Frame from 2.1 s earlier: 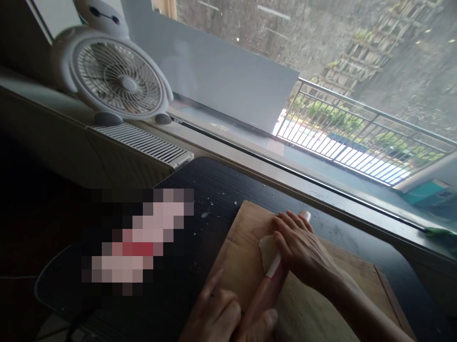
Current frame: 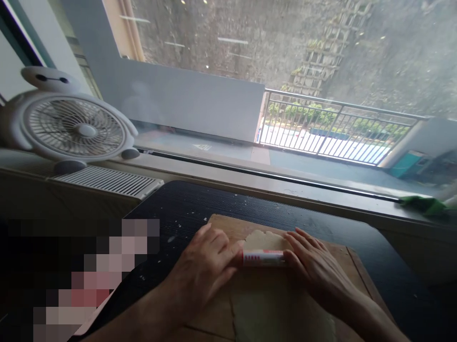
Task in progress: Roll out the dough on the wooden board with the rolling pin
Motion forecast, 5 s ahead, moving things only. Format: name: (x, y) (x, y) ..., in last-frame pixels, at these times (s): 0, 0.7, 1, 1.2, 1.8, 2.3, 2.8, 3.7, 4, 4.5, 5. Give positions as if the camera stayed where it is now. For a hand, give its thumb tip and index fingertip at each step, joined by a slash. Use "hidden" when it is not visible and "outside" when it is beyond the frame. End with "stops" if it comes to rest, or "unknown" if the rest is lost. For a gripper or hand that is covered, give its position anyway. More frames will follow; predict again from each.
wooden rolling pin with red and white label: (256, 257) (260, 232) (262, 237) (262, 236) (260, 232) (262, 249) (273, 239) (280, 245) (289, 236) (290, 252) (298, 246)
left hand: (233, 265)/(247, 245) (250, 218)/(242, 225) (248, 228)/(249, 226) (249, 225)/(252, 220) (252, 223)/(251, 216) (249, 248)/(252, 230) (274, 216)/(269, 213) (285, 238)/(282, 228) (302, 220)/(297, 221) (295, 237)/(291, 228) (314, 229)/(308, 226)
right hand: (288, 256)/(282, 242) (282, 217)/(281, 226) (283, 231)/(283, 240) (281, 226)/(282, 237) (278, 221)/(279, 229) (288, 258)/(284, 243) (310, 267)/(299, 247) (342, 308)/(320, 269) (339, 284)/(324, 256) (347, 318)/(324, 283) (353, 317)/(334, 279)

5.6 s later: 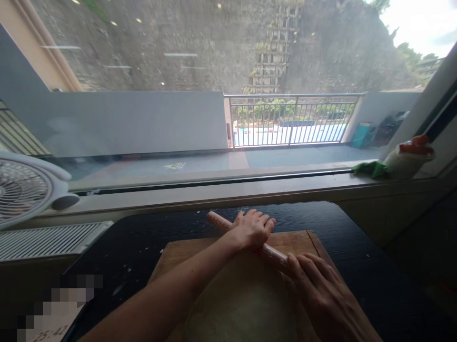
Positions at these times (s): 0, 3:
wooden rolling pin with red and white label: (257, 247) (211, 307)
right hand: (309, 286)/(285, 261) (223, 226)/(221, 215)

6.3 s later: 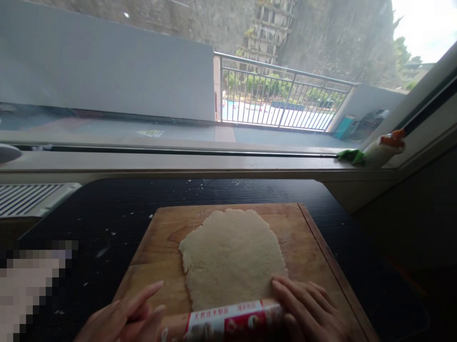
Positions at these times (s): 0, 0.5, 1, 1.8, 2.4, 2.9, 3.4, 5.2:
wooden rolling pin with red and white label: (218, 321) (248, 261) (245, 288) (237, 277) (219, 307) (213, 325) outside outside
right hand: (286, 316)/(276, 286) (305, 286)/(290, 265) (299, 313)/(288, 287) (297, 286)/(287, 255) (284, 294)/(273, 268) (278, 297)/(265, 276) (277, 296)/(263, 271) (147, 302)/(151, 291)

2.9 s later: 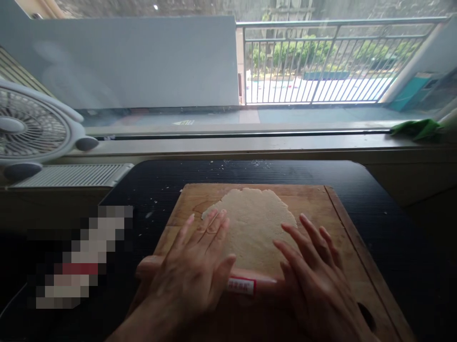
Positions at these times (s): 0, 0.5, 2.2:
wooden rolling pin with red and white label: (225, 280) (220, 292) (122, 308)
left hand: (229, 267)/(232, 226) (227, 283)/(230, 240) (121, 319)/(127, 283)
right hand: (289, 271)/(276, 250) (287, 270)/(275, 246) (174, 252)/(178, 245)

